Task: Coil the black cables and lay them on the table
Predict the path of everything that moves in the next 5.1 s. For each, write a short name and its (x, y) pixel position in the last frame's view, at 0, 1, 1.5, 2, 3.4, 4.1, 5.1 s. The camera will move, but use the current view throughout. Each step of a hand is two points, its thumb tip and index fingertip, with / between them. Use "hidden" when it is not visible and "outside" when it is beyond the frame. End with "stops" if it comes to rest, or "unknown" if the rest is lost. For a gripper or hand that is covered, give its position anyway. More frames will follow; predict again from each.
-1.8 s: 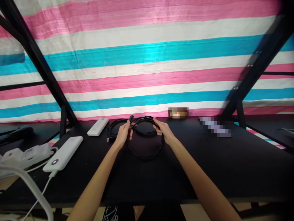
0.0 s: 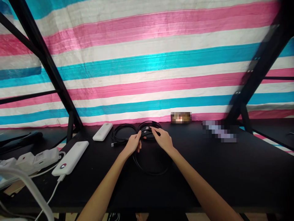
black coiled cable: (152, 152) (150, 155) (151, 135) (147, 129) (151, 130) stops
black coiled cable with silver plugs: (124, 134) (124, 134) (124, 134) (124, 134) (123, 133) (122, 133) (128, 125)
left hand: (142, 131)/(145, 140) (146, 137)/(143, 140) (144, 133)/(143, 133) (138, 130)/(135, 129) (129, 131)/(132, 130) (132, 132)/(133, 132) (146, 138)/(145, 133)
right hand: (153, 129)/(150, 128) (146, 135)/(149, 136) (160, 121)/(164, 131) (157, 130)/(158, 133) (161, 130)/(162, 134) (154, 130)/(154, 135) (149, 128)/(144, 130)

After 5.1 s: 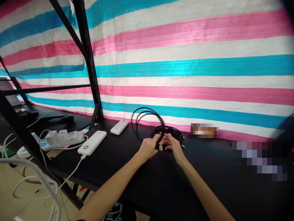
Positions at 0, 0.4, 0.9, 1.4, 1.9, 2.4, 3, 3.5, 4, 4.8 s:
black coiled cable with silver plugs: (147, 126) (163, 137) (160, 136) (159, 139) (160, 140) (151, 134) (157, 134) stops
left hand: (162, 142)/(162, 137) (168, 155)/(170, 149) (172, 172)/(167, 150) (155, 136)/(156, 135) (147, 134)/(146, 131) (141, 129)/(142, 130) (147, 131)/(149, 130) (144, 129)/(147, 129) (151, 137)/(149, 135) (147, 134)/(147, 134)
right hand: (168, 134)/(161, 134) (176, 130)/(168, 131) (169, 138)/(167, 135) (169, 138)/(167, 134) (168, 138)/(167, 136) (163, 136)/(160, 138) (163, 135)/(156, 140) (172, 132)/(165, 133) (171, 134)/(167, 137) (167, 136)/(165, 136)

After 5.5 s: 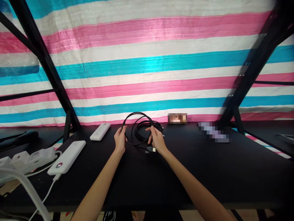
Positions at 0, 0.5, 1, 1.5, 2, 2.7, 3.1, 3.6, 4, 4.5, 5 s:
black coiled cable with silver plugs: (138, 130) (132, 132) (134, 132) (139, 132) (137, 130) (137, 125) (135, 127) (126, 132) (136, 128) (141, 130) (141, 132)
left hand: (127, 126)/(127, 128) (115, 125)/(115, 133) (117, 124)/(115, 132) (125, 127)/(124, 132) (111, 123)/(113, 130) (91, 127)/(98, 130) (101, 124)/(107, 127) (100, 123)/(107, 129) (103, 122)/(110, 126) (123, 123)/(125, 130) (134, 128)/(127, 123)

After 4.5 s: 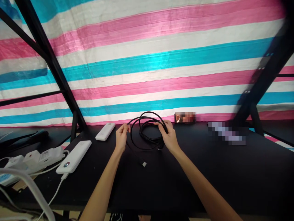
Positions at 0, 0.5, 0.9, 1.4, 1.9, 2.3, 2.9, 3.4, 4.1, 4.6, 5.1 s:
black coiled cable with silver plugs: (147, 131) (147, 133) (147, 131) (147, 134) (148, 140) (149, 142) (150, 141) (154, 126) (149, 129) (150, 133) (157, 122)
left hand: (127, 123)/(130, 130) (139, 128)/(131, 123) (136, 127)/(137, 123) (135, 127)/(137, 131) (139, 128)/(139, 130) (138, 127)/(139, 132) (137, 126)/(138, 133) (147, 134)/(149, 137) (139, 130)/(139, 142) (135, 130)/(136, 142) (136, 127)/(129, 124)
right hand: (159, 124)/(155, 123) (157, 125)/(154, 130) (167, 120)/(165, 132) (157, 125)/(158, 121) (156, 127)/(159, 121) (156, 128)/(158, 132) (157, 126)/(159, 130) (171, 122)/(177, 132) (159, 124)/(165, 134) (158, 127)/(161, 126) (170, 121)/(177, 133)

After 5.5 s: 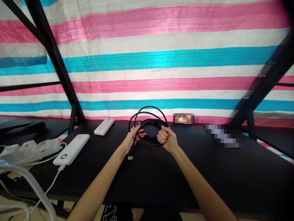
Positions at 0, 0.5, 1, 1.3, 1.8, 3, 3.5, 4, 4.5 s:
black coiled cable with silver plugs: (148, 126) (150, 132) (147, 142) (146, 143) (142, 135) (146, 124) (152, 132) stops
left hand: (140, 126)/(141, 127) (134, 123)/(140, 127) (141, 128)/(139, 125) (140, 130)/(139, 122) (131, 124)/(131, 129) (146, 132)/(148, 138) (146, 134)/(144, 145) (145, 135)/(143, 143) (146, 136)/(145, 145)
right hand: (162, 126)/(170, 137) (160, 122)/(162, 123) (152, 128)/(150, 126) (150, 130)/(148, 125) (149, 129)/(149, 130) (153, 126)/(148, 125) (162, 122)/(165, 120) (166, 121)/(163, 123) (166, 122)/(164, 128)

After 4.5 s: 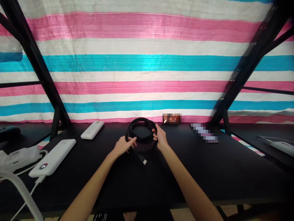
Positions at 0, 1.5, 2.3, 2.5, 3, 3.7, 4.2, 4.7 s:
black coiled cable with silver plugs: (142, 135) (130, 136) (135, 126) (136, 123) (138, 123) (141, 127) (134, 140) (140, 150)
left hand: (136, 137)/(136, 146) (118, 126)/(119, 134) (130, 129)/(128, 131) (133, 130)/(133, 134) (136, 131)/(129, 129) (131, 127)/(134, 130) (122, 125)/(126, 131) (132, 135)/(133, 130)
right hand: (155, 123)/(154, 128) (137, 136)/(137, 142) (145, 127)/(143, 126) (146, 125)/(144, 123) (147, 126)/(150, 121) (151, 128)/(150, 126) (142, 134)/(141, 130) (141, 133)/(140, 130)

